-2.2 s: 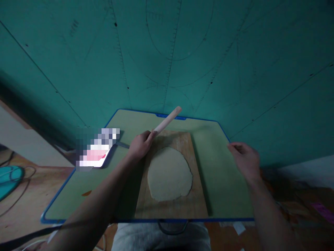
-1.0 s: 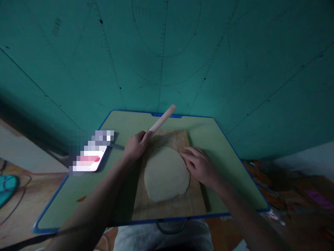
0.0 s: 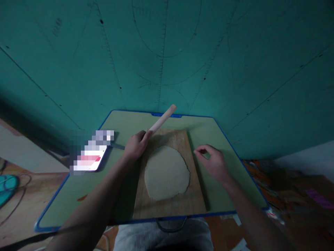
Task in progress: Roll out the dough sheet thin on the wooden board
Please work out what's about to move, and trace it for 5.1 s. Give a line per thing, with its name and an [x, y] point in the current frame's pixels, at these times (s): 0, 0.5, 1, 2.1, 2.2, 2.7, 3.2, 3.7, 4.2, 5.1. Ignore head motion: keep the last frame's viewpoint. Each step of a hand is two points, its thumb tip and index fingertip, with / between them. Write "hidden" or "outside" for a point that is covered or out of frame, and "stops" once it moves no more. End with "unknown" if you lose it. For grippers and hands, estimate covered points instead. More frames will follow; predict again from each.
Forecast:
wooden rolling pin: [154, 128] [154, 128] [154, 128] [154, 128] [153, 128] [154, 130] [170, 186] [165, 168] [167, 180] [159, 178]
left hand: [151, 131]/[148, 142] [151, 131]/[148, 141] [150, 132]/[147, 141] [150, 132]/[148, 140] [150, 132]/[147, 141] [150, 134]/[144, 140] [159, 189]/[156, 189] [156, 169]/[156, 161] [159, 200]/[158, 178] [156, 165]/[156, 157]
right hand: [196, 150]/[195, 153] [263, 165]/[258, 169] [192, 172]/[183, 164] [193, 188]/[189, 172] [190, 184]/[189, 167] [202, 185]/[198, 180] [194, 173]/[193, 155] [179, 152]/[179, 141] [154, 173]/[153, 159] [167, 174]/[167, 160]

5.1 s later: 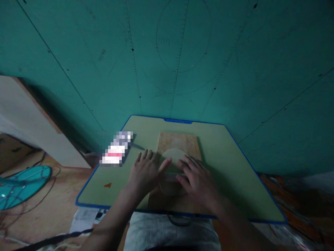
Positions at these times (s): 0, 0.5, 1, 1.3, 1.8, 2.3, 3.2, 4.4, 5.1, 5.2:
wooden rolling pin: [170, 178] [174, 181] [176, 167] [179, 178] [178, 168] [179, 176] [176, 164] [177, 173] stops
left hand: [168, 165]/[168, 158] [170, 179]/[169, 170] [169, 157]/[167, 149] [176, 182]/[171, 166] [176, 160]/[173, 153] [176, 178]/[173, 168] [175, 153]/[171, 147] [176, 168]/[170, 153] [176, 168]/[176, 173] [175, 166]/[175, 170]
right hand: [178, 175]/[178, 162] [184, 180]/[185, 165] [186, 154]/[186, 147] [188, 177]/[189, 162] [184, 157]/[182, 149] [193, 181]/[185, 173] [190, 154]/[187, 150] [189, 169]/[189, 158] [190, 161]/[185, 152] [188, 160]/[183, 149]

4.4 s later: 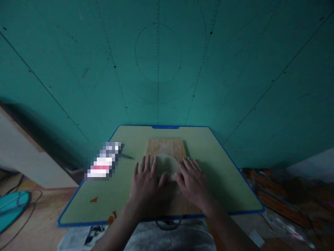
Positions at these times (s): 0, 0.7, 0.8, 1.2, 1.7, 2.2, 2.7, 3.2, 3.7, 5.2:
wooden rolling pin: [166, 178] [167, 176] [166, 176] [166, 173] [166, 179] [166, 173] [165, 174] [165, 180] [165, 170] [164, 175]
left hand: [164, 173]/[158, 159] [164, 173]/[165, 178] [163, 171]/[164, 176] [162, 163]/[161, 168] [159, 169]/[158, 171] [161, 160]/[157, 153] [162, 161]/[157, 152] [162, 172]/[159, 162] [161, 156]/[157, 150] unknown
right hand: [177, 173]/[177, 161] [178, 165]/[173, 156] [176, 163]/[171, 154] [174, 162]/[169, 155] [173, 170]/[172, 164] [177, 162]/[177, 151] [178, 163]/[176, 153] [180, 171]/[177, 159] [177, 155]/[175, 148] [178, 165]/[175, 155]

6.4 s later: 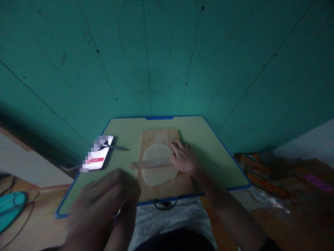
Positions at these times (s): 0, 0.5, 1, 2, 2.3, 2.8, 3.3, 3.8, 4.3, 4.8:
right hand: [173, 153]/[170, 144] [170, 148]/[169, 140] [173, 153]/[170, 143] [171, 149]/[170, 138] [171, 147]/[169, 138] [172, 150]/[170, 140] [172, 150]/[170, 140] [171, 148]/[170, 138] [172, 152]/[170, 141] [169, 146]/[170, 137]

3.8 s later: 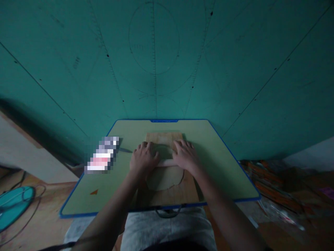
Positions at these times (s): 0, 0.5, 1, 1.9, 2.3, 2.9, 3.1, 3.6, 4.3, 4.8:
left hand: [156, 151]/[152, 147] [155, 157]/[152, 150] [156, 151]/[152, 146] [156, 155]/[153, 148] [157, 156]/[153, 151] [157, 154]/[153, 147] [157, 152]/[153, 145] [156, 158]/[153, 149] [157, 161]/[154, 152] [158, 151]/[155, 146]
right hand: [175, 152]/[174, 142] [176, 156]/[174, 145] [173, 150]/[174, 140] [174, 154]/[173, 143] [175, 155]/[173, 144] [174, 152]/[173, 143] [173, 151]/[173, 142] [175, 157]/[174, 146] [176, 159]/[174, 148] [173, 150]/[173, 142]

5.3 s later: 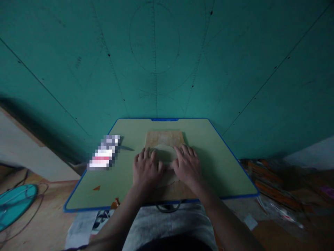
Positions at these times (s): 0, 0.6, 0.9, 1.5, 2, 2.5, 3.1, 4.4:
wooden rolling pin: [166, 167] [165, 159] [166, 171] [165, 161] [166, 169] [165, 161] [165, 162] [166, 165]
left hand: [159, 159]/[155, 151] [160, 149]/[156, 144] [161, 168]/[158, 159] [161, 150]/[156, 143] [163, 165]/[158, 156] [162, 151]/[157, 145] [160, 153]/[159, 148] [159, 157]/[159, 149]
right hand: [176, 157]/[174, 147] [174, 148]/[173, 140] [175, 165]/[174, 154] [172, 150]/[172, 145] [174, 163]/[173, 154] [173, 151]/[172, 143] [174, 152]/[174, 142] [174, 156]/[172, 146]

